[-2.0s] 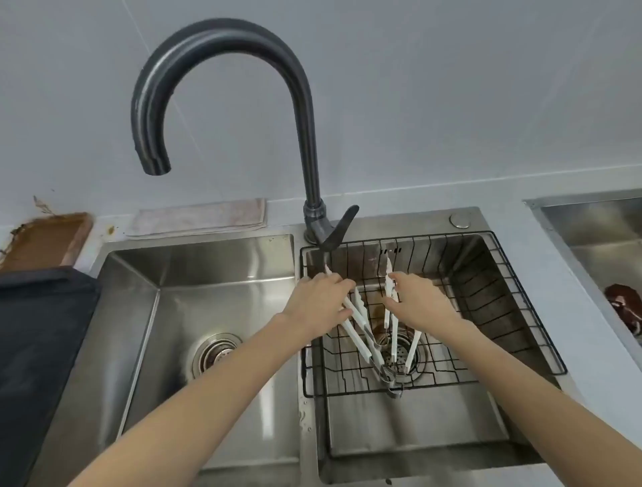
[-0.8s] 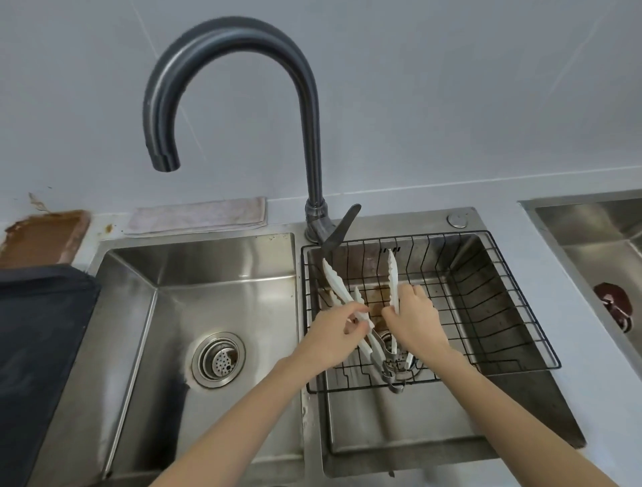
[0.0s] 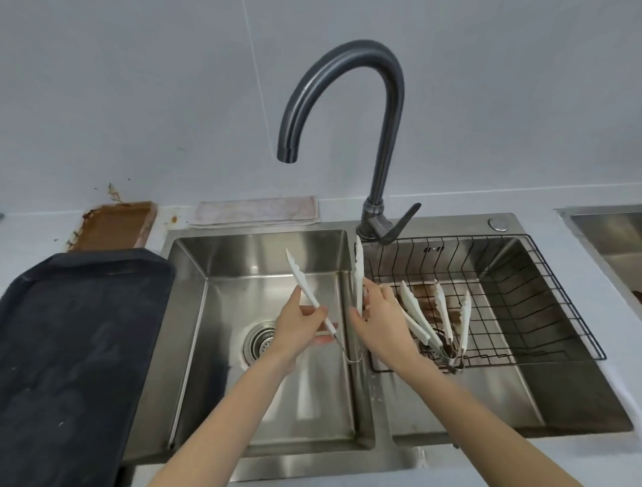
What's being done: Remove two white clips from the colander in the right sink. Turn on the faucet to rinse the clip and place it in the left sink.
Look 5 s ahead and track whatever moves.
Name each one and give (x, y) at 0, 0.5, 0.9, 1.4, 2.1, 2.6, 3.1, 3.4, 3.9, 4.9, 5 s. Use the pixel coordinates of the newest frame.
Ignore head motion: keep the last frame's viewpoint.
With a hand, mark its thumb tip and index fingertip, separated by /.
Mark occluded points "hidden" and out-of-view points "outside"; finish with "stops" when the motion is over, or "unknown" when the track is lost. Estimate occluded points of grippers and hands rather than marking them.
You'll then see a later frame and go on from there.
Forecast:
white tongs: (336, 298) (314, 276) (309, 268) (306, 273) (295, 288) (289, 307) (289, 310) (274, 293) (284, 301) (309, 301) (314, 293)
left hand: (327, 307)/(317, 284) (301, 285)/(283, 260) (297, 278)/(276, 256) (296, 283)/(275, 260) (284, 301)/(276, 279) (280, 329)/(288, 323) (264, 303)/(275, 311) (256, 276)/(252, 283) (271, 275)/(268, 281) (287, 251)/(310, 259) (285, 258)/(304, 258)
right hand: (350, 303)/(360, 273) (388, 220)/(419, 219) (404, 211)/(406, 215) (407, 220)/(404, 222) (319, 249)/(311, 255) (291, 256)/(287, 255) (300, 240)/(289, 255) (297, 243)/(290, 247) (307, 251)/(297, 257) (334, 262)/(335, 261) (332, 247)/(337, 245)

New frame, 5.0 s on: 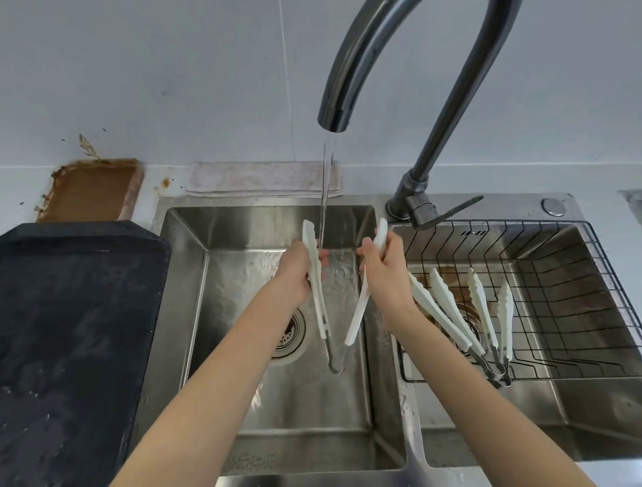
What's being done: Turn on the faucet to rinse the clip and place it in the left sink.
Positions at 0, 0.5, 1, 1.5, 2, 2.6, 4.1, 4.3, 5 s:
white tongs: (341, 291) (355, 282) (366, 294) (321, 287) (322, 291) (313, 284) (317, 317) (315, 322) (315, 323)
left hand: (304, 243)/(327, 244) (326, 244)/(337, 240) (321, 243)/(341, 260) (296, 249)/(290, 226) (308, 207)/(304, 219) (273, 213)/(278, 228) (305, 327)/(305, 326) (305, 334)/(307, 329) (295, 323)/(306, 323)
right hand: (367, 237)/(371, 232) (345, 226)/(361, 203) (349, 218)/(366, 194) (315, 222)/(322, 189) (342, 216)/(325, 221) (324, 226)/(322, 220) (320, 327)/(328, 325) (324, 333)/(331, 325) (319, 320)/(326, 307)

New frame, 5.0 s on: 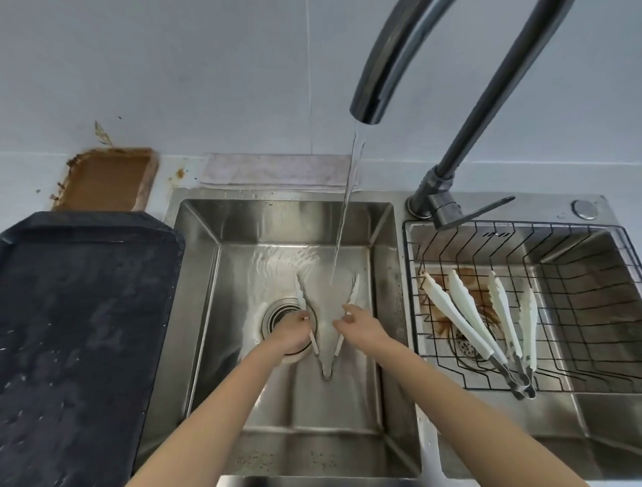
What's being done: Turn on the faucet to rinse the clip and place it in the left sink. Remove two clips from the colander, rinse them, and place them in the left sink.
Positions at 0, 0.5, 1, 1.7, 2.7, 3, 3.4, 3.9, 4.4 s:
white tongs: (483, 326) (483, 326) (483, 326) (481, 320) (378, 306) (353, 292) (357, 294) (355, 290) (359, 284)
left hand: (308, 321)/(319, 322) (355, 293)/(353, 267) (478, 312)/(470, 291) (483, 335)/(474, 308) (356, 268)/(370, 284) (346, 250)/(352, 249) (346, 229)/(357, 238) (315, 242)/(326, 243) (323, 239)/(339, 249)
right hand: (333, 320)/(340, 306) (401, 296)/(400, 265) (520, 314)/(511, 292) (506, 318)/(506, 288) (396, 320)/(383, 296) (356, 315)/(346, 318) (352, 320)/(349, 314) (371, 286)/(388, 256) (362, 284)/(364, 257)

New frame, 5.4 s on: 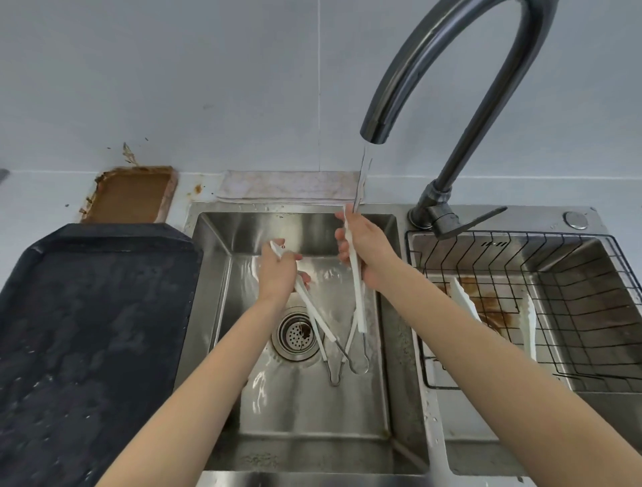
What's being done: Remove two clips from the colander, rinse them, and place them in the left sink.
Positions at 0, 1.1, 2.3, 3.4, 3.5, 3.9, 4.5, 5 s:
white tongs: (333, 294) (339, 288) (353, 287) (331, 337) (333, 343) (334, 354) (335, 339) (332, 342)
left hand: (286, 256)/(285, 240) (321, 201)/(316, 211) (315, 208)/(333, 222) (314, 331)/(317, 325) (314, 339)/(315, 331) (316, 341)/(311, 338) stops
right hand: (345, 206)/(335, 218) (350, 238)/(346, 222) (357, 214)/(348, 209) (347, 324)/(354, 321) (349, 332)/(355, 329) (350, 339)/(357, 336) (350, 328)/(358, 330) (348, 331)/(357, 331)

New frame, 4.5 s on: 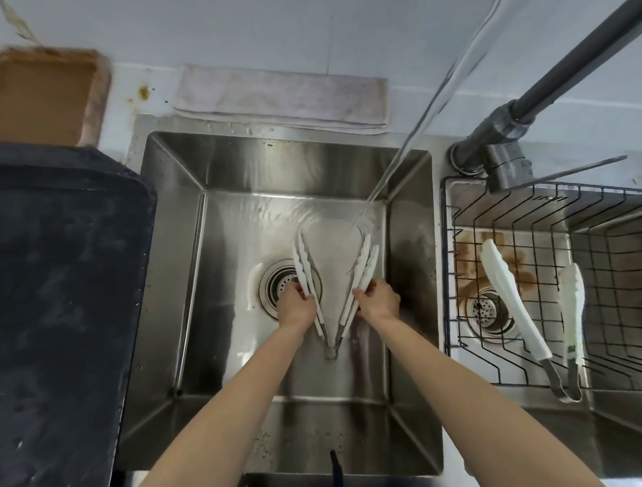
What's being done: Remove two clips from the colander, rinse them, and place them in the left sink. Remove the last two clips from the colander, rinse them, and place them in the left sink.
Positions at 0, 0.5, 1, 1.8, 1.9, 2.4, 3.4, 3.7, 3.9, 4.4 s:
white tongs: (334, 298) (330, 301) (330, 305) (330, 317) stops
white tongs: (546, 314) (546, 314) (546, 314) (546, 314) (546, 314) (540, 314) (516, 293) (444, 288) (411, 283) (386, 270)
left hand: (308, 296)/(305, 289) (309, 300)/(305, 294) (306, 290)/(297, 279) (461, 288)/(450, 248) (496, 297)/(483, 256) (545, 333)/(538, 297) (516, 310)/(485, 267) (416, 310)/(398, 273) (382, 308)/(383, 282) (348, 230)/(360, 236)
right hand: (352, 288)/(360, 289) (351, 292)/(360, 290) (352, 282)/(371, 263) (520, 287)/(527, 242) (553, 295)/(558, 254) (574, 315)/(579, 291) (564, 304)/(584, 260) (502, 312)/(537, 243) (458, 300)/(479, 246) (419, 274)/(424, 258)

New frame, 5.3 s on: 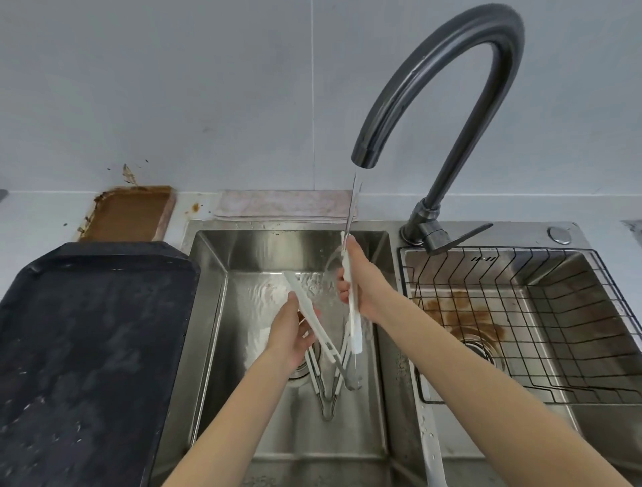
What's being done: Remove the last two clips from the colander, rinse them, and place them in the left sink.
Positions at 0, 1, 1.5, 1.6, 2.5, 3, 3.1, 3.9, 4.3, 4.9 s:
white tongs: (334, 313) (324, 313) (330, 315) (337, 310) (324, 315) (314, 306) (313, 308) (330, 341) (326, 370) (328, 372)
left hand: (295, 292)/(313, 298) (322, 269)/(316, 262) (339, 260)/(339, 260) (340, 253)/(345, 259) (282, 248)/(304, 261) (271, 255)/(281, 259) (269, 263)/(274, 266) (310, 317)/(301, 300) (303, 351)/(294, 331) (306, 354)/(296, 339)
right hand: (345, 237)/(334, 264) (347, 261)/(339, 263) (330, 269)/(320, 272) (332, 272)/(325, 271) (339, 255)/(333, 253) (344, 233)/(323, 239) (340, 234)/(324, 233) (346, 305)/(361, 288) (351, 350)/(353, 351) (346, 357)/(358, 353)

